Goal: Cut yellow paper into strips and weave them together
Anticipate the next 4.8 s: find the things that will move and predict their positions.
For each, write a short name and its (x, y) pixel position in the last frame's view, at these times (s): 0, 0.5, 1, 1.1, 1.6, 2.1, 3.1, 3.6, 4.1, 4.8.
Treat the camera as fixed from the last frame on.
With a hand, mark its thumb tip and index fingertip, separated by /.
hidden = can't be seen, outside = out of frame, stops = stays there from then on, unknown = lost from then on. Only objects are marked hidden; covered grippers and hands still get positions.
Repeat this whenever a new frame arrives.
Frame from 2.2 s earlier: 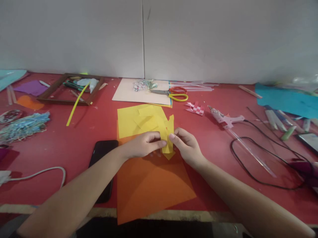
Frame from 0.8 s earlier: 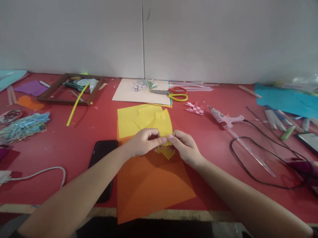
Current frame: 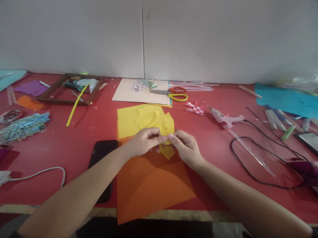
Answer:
narrow yellow paper strips: (167, 128) (167, 128) (171, 129) (171, 129) (169, 131) (169, 131) (165, 134) (176, 132) (187, 125) (180, 121)
wide yellow paper strip: (147, 124) (147, 124) (147, 124) (147, 124) (147, 124) (147, 124) (147, 124) (147, 124) (147, 124) (152, 132)
left hand: (170, 138)/(165, 142) (169, 135)/(164, 141) (169, 134)/(163, 140) (169, 134)/(164, 140) (171, 139)/(163, 143) (169, 141)/(161, 144) (168, 138)/(164, 147) (172, 149)/(167, 155) (147, 129)/(138, 116) (146, 128)/(145, 113)
right hand: (169, 134)/(171, 145) (169, 133)/(170, 143) (170, 132)/(172, 142) (170, 131)/(172, 141) (170, 133)/(174, 142) (171, 131)/(174, 141) (165, 142)/(164, 135) (175, 124)/(175, 128) (191, 124)/(193, 119) (187, 126)/(180, 124)

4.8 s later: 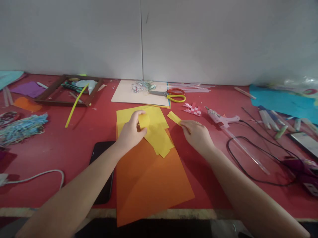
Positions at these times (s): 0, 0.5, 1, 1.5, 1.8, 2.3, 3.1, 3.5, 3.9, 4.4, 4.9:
wide yellow paper strip: (152, 133) (163, 143) (165, 129) (170, 136) (168, 137) (166, 133) (166, 132) (166, 132) (166, 133) (165, 133) (182, 126)
left hand: (145, 128)/(145, 114) (158, 130)/(150, 114) (153, 124)/(148, 124) (158, 133)/(157, 130) (159, 133)/(159, 132) (159, 133)/(161, 130) (163, 137)/(161, 130) (162, 134)/(161, 131) (162, 135)/(161, 132) (162, 135)/(161, 132) (160, 130)/(158, 128)
right hand: (186, 126)/(178, 124) (163, 141)/(163, 135) (180, 126)/(180, 125) (166, 140)/(168, 132) (165, 141)/(162, 137) (166, 138)/(164, 139) (169, 135)/(166, 135) (169, 134)/(168, 135) (169, 134)/(169, 135) (169, 134)/(169, 135) (166, 145)/(165, 149)

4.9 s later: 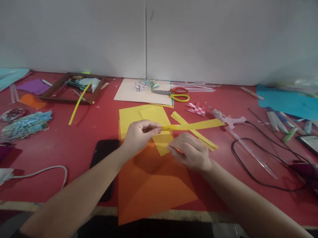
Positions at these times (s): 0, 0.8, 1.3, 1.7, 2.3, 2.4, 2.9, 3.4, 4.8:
wide yellow paper strip: (188, 126) (201, 132) (198, 129) (198, 130) (200, 129) (201, 128) (195, 129) (191, 125) (184, 126)
left hand: (163, 129)/(161, 127) (167, 134)/(166, 132) (167, 133)/(165, 130) (168, 138)/(165, 134) (163, 128)/(153, 121) (160, 125)/(152, 121) (168, 134)/(165, 133) (165, 131)/(163, 131) (171, 141)/(169, 141)
right hand: (170, 145)/(168, 149) (170, 133)/(169, 136) (171, 132)/(170, 135) (167, 135)/(169, 141) (174, 129)/(175, 135) (175, 128)/(176, 135) (170, 134)/(171, 139) (173, 130)/(174, 137) (172, 131)/(177, 143)

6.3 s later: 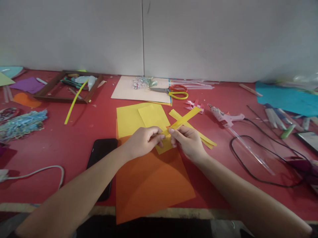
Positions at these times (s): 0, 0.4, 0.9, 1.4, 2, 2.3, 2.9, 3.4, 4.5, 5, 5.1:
wide yellow paper strip: (172, 128) (170, 130) (169, 133) (167, 134) (162, 140) (158, 146) (156, 148) (159, 144) (160, 157) (178, 170) (181, 176)
left hand: (165, 136)/(162, 143) (167, 138)/(163, 144) (166, 141)/(161, 146) (166, 140)/(162, 146) (170, 142)/(165, 146) (169, 141)/(164, 146) (166, 141)/(165, 138) (167, 138)/(170, 126) (169, 154)/(174, 125) (170, 140)/(168, 139) (170, 138)/(166, 136)
right hand: (169, 128)/(173, 140) (165, 134)/(169, 142) (173, 127)/(180, 136) (181, 123)/(187, 130) (172, 128)/(178, 138) (172, 127)/(179, 138) (171, 127)/(178, 136) (169, 129)/(169, 135) (176, 123)/(177, 127) (177, 127)/(181, 131) (172, 132)/(176, 136)

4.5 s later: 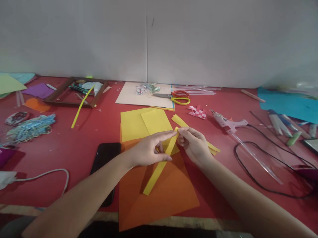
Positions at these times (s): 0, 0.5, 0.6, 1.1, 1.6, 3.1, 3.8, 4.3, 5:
wide yellow paper strip: (163, 162) (182, 176) (184, 182) (193, 172) (191, 173) (167, 143) (162, 136) (160, 135) (153, 127)
left hand: (172, 160)/(176, 131) (174, 146)/(171, 144) (173, 143)/(169, 141) (169, 145)/(165, 149) (169, 146)/(166, 151) (171, 141)/(164, 136) (167, 133)/(160, 140) (175, 147)/(168, 139) (167, 131)/(162, 133)
right hand: (179, 129)/(180, 133) (180, 132)/(183, 137) (175, 138)/(179, 142) (169, 139)/(170, 142) (169, 142)/(171, 144) stops

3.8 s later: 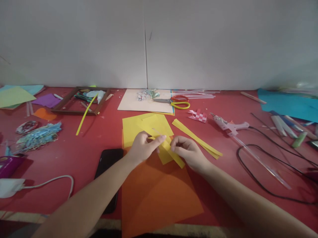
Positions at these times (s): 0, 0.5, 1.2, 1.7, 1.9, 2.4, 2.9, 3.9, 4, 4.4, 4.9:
wide yellow paper strip: (163, 141) (161, 140) (154, 132) (140, 123) (157, 137) (174, 161) (172, 169) (172, 177) (171, 177) (175, 179) (179, 180)
left hand: (168, 138)/(162, 145) (176, 152)/(169, 144) (168, 136)/(163, 138) (151, 123)/(147, 127) (165, 136)/(162, 140) (171, 143)/(166, 147) (168, 139)/(161, 130) (169, 144)/(166, 133) (168, 143)/(164, 132) (166, 141)/(161, 133) (168, 143)/(165, 136)
right hand: (170, 148)/(174, 150) (171, 147)/(174, 148) (171, 146)/(174, 149) (173, 148)/(175, 149) (173, 141)/(174, 144) (169, 145)/(174, 151) (171, 143)/(173, 153) (170, 145)/(170, 137) (169, 145)/(168, 133) (168, 150)/(167, 131) (170, 142)/(172, 144)

